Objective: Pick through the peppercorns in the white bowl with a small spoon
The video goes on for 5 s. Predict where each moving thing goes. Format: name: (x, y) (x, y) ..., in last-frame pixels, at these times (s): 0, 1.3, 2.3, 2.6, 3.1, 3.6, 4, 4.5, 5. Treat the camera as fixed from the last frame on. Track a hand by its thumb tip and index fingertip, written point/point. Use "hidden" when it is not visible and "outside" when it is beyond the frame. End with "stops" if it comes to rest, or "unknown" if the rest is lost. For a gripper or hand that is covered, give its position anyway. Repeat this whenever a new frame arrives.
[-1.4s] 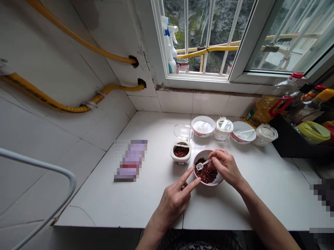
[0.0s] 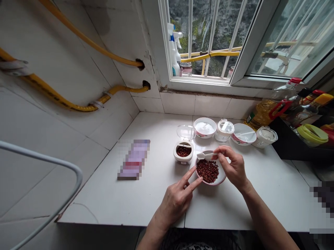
small white plastic spoon: (206, 156) (207, 162) (207, 161) (206, 167) (208, 163) (194, 152) (210, 158) (210, 166) (210, 166)
right hand: (218, 153)/(213, 154) (215, 154)/(214, 157) (217, 156)/(213, 160) (212, 160)/(209, 166) (215, 156)/(213, 158) (204, 154)/(199, 155) (218, 152)/(213, 156) (216, 157)/(214, 163) (216, 156)/(214, 161)

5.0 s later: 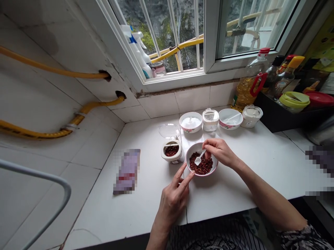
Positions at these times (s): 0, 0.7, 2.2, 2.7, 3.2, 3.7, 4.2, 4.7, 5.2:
small white plastic spoon: (200, 157) (200, 157) (199, 159) (199, 162) (199, 162) (191, 146) (189, 146) (200, 157) (199, 156)
right hand: (205, 146)/(203, 151) (205, 147)/(203, 152) (203, 150)/(202, 156) (204, 152)/(202, 157) (202, 152)/(202, 154) (197, 136)/(196, 141) (198, 140)/(196, 142) (203, 147)/(204, 154) (204, 146)/(204, 148)

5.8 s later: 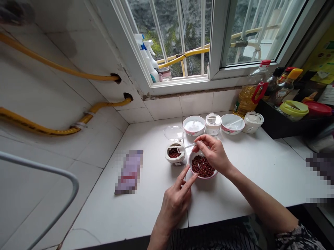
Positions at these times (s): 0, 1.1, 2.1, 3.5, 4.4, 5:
small white plastic spoon: (186, 147) (201, 157) (199, 155) (200, 160) (201, 162) (201, 159)
right hand: (195, 141)/(195, 143) (207, 147)/(207, 151) (205, 145)/(206, 148) (205, 149)/(205, 153) (205, 151)/(205, 157) (206, 148)/(206, 151)

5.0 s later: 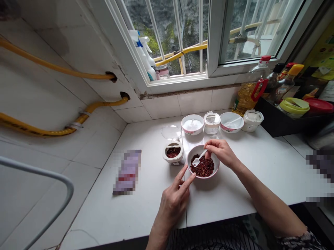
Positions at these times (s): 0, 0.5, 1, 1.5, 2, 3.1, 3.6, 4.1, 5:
small white plastic spoon: (199, 158) (180, 148) (200, 158) (199, 160) (198, 157) (200, 162) (199, 160) (200, 158) (187, 146)
right hand: (204, 147)/(205, 150) (189, 146)/(186, 149) (205, 149)/(203, 155) (205, 148)/(205, 152) (204, 145)/(204, 148) (205, 152)/(201, 158) (206, 150)/(203, 153) (206, 150)/(204, 152) (197, 140)/(195, 142)

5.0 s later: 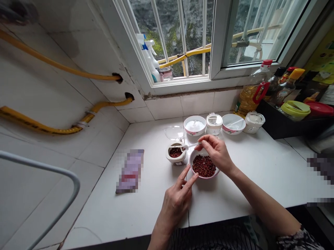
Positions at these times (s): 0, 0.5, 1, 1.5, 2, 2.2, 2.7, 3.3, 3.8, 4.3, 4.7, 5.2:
small white plastic spoon: (190, 146) (200, 152) (200, 159) (200, 159) (185, 149) (185, 150) (199, 161) (200, 162) (201, 159) (182, 150) (203, 156) (202, 160)
right hand: (201, 141)/(198, 142) (208, 145)/(204, 149) (207, 150)/(205, 154) (207, 150)/(206, 152) (195, 147)/(190, 150) (196, 150)/(189, 154) (205, 153)/(201, 159) (206, 153)/(203, 159) (208, 150)/(206, 153) (192, 151)/(186, 154) (210, 147)/(206, 152) (208, 151)/(205, 156)

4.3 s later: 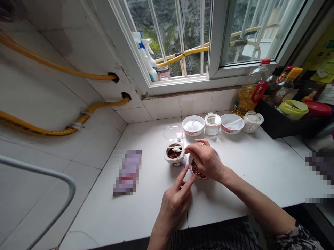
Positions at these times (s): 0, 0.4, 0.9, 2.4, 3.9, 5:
small white plastic spoon: (181, 151) (201, 156) (201, 161) (192, 148) (199, 161) (189, 145)
right hand: (191, 151)/(184, 154) (208, 147)/(204, 152) (206, 151)/(203, 157) (200, 140)/(198, 143) (204, 154)/(201, 160) (198, 141)/(195, 143)

